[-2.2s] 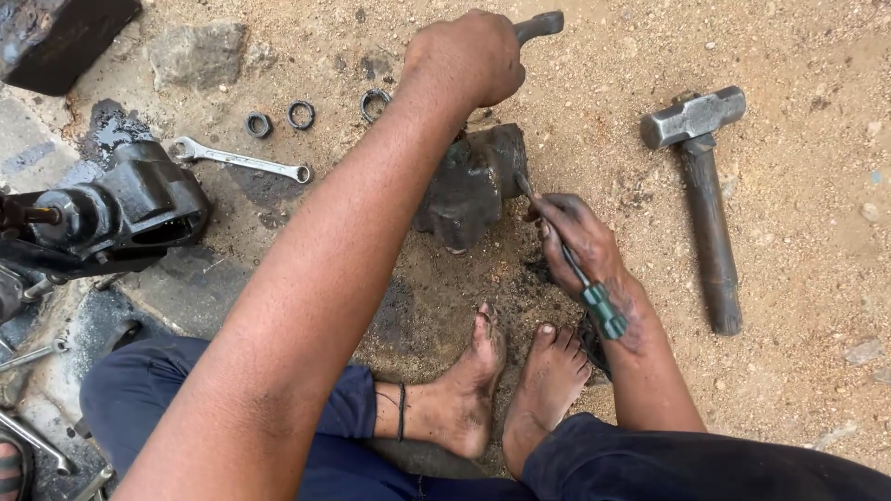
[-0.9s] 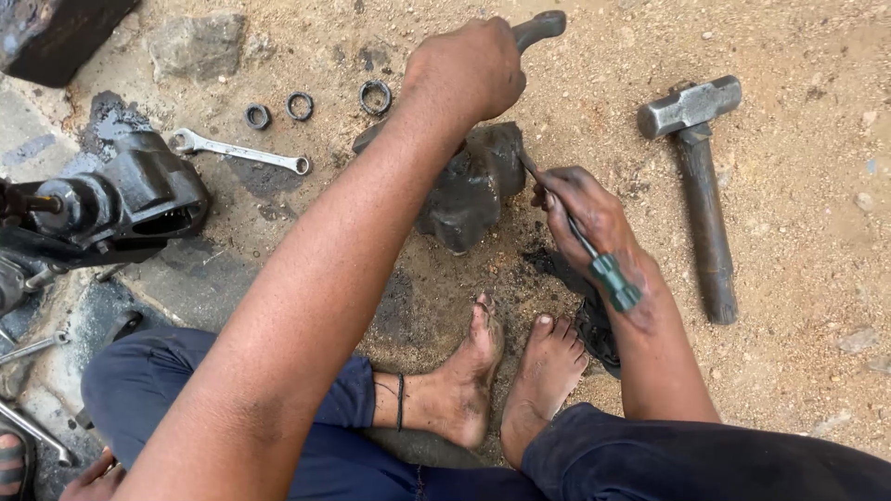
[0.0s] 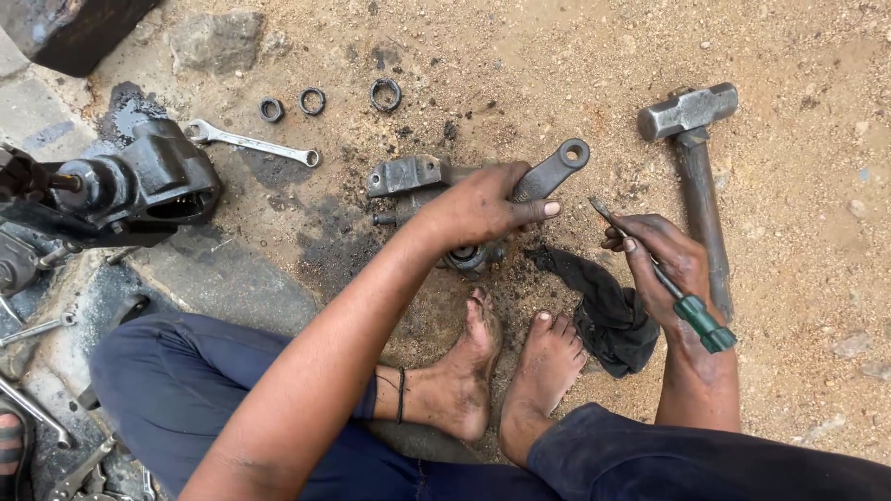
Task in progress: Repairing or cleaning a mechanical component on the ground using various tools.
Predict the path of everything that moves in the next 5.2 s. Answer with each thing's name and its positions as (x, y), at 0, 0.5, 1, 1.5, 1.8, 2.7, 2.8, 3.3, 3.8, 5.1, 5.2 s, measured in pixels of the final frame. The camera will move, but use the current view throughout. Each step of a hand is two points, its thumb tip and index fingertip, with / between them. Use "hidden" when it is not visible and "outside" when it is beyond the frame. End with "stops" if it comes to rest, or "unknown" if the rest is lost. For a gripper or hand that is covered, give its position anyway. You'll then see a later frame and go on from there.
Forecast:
grey metal housing with lever arm: (443, 202) (430, 254) (420, 271) (415, 289) (422, 289) (428, 285) (432, 284) (437, 282) (440, 284) (431, 282) (427, 284)
green-handled screwdriver: (668, 283) (628, 296) (586, 256) (557, 273) (544, 274) (549, 245) (552, 236) (533, 250) (548, 240) (565, 236) (576, 232)
left hand: (559, 213)/(525, 190) (433, 347)/(415, 327) (417, 379)/(391, 371) (405, 405)/(400, 388) (405, 407)/(406, 386) (406, 412)/(413, 382) (406, 412)/(415, 381) (399, 426)/(425, 379) (398, 423)/(422, 382) (398, 417)/(416, 380) (397, 417)/(415, 379)
right hand: (628, 239)/(613, 221) (573, 272)/(566, 250) (551, 258)/(547, 247) (525, 281)/(522, 281) (505, 286)/(506, 287) (494, 274)/(501, 278) (494, 270)/(499, 275) (473, 291)/(480, 294) (488, 273)/(499, 281) (506, 264)/(508, 271) (520, 256)/(525, 262)

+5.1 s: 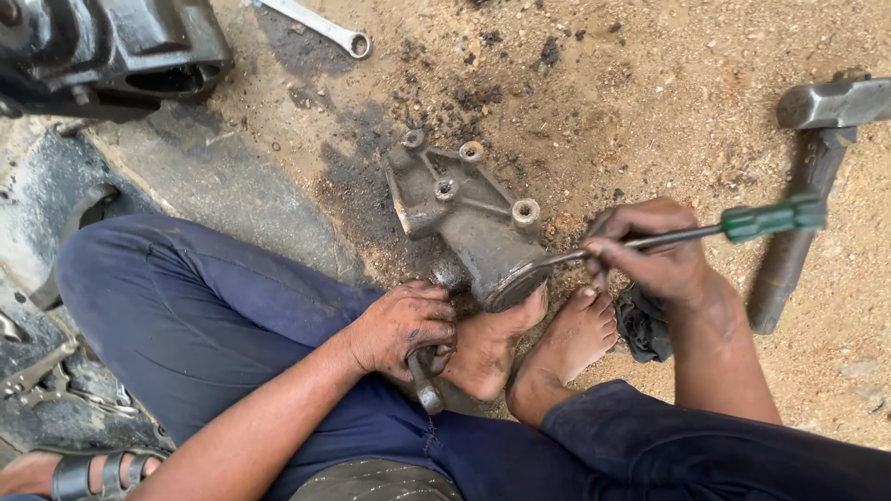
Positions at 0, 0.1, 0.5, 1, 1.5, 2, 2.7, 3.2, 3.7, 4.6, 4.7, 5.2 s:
green-handled screwdriver: (682, 235) (685, 226) (638, 256) (634, 252) (643, 253) (644, 247) (667, 240) (640, 264) (630, 277) (639, 305) (635, 313) (638, 305)
right hand: (591, 249)/(590, 256) (602, 235)/(604, 244) (593, 251)/(590, 256) (575, 254)/(579, 262) (594, 251)/(591, 258) (576, 248)/(580, 254) (583, 251)/(583, 258) (597, 250)/(600, 255) (588, 260)/(586, 267) (580, 277)/(584, 280) (570, 281)/(579, 288) (564, 263)/(575, 277)

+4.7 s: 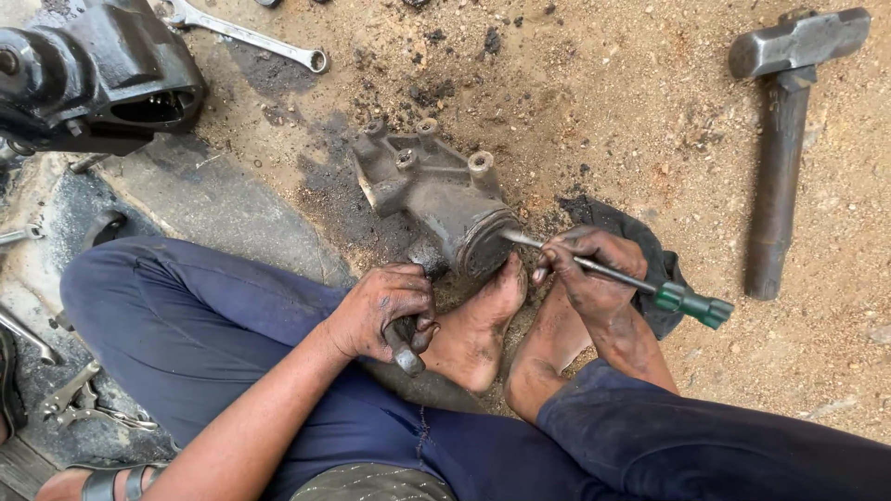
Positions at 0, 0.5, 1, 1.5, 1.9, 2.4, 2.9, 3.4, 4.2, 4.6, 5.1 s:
grey metal housing with lever arm: (441, 205) (442, 202) (445, 195) (446, 188) (446, 190) (448, 189) (446, 189) (447, 184) (453, 174) (461, 175) (437, 173)
green-handled screwdriver: (617, 276) (617, 265) (626, 253) (612, 270) (619, 242) (641, 241) (603, 275) (649, 207) (687, 183) (691, 115) (631, 124)
left hand: (414, 359)/(417, 317) (420, 356)/(420, 313) (423, 344)/(420, 307) (424, 334)/(419, 305) (425, 337)/(420, 305) (427, 332)/(421, 303) (428, 326)/(419, 304) (428, 325)/(420, 301) (463, 295)/(441, 268) (450, 307)/(431, 283) (454, 303)/(435, 278)
right hand: (549, 250)/(560, 256) (539, 230)/(552, 244) (556, 237)/(557, 231) (542, 232)/(538, 221) (544, 210)/(539, 218) (564, 207)/(556, 212) (518, 243)/(516, 240) (542, 218)/(544, 209) (739, 165)/(742, 133) (811, 86)/(732, 84) (722, 84)/(655, 108)

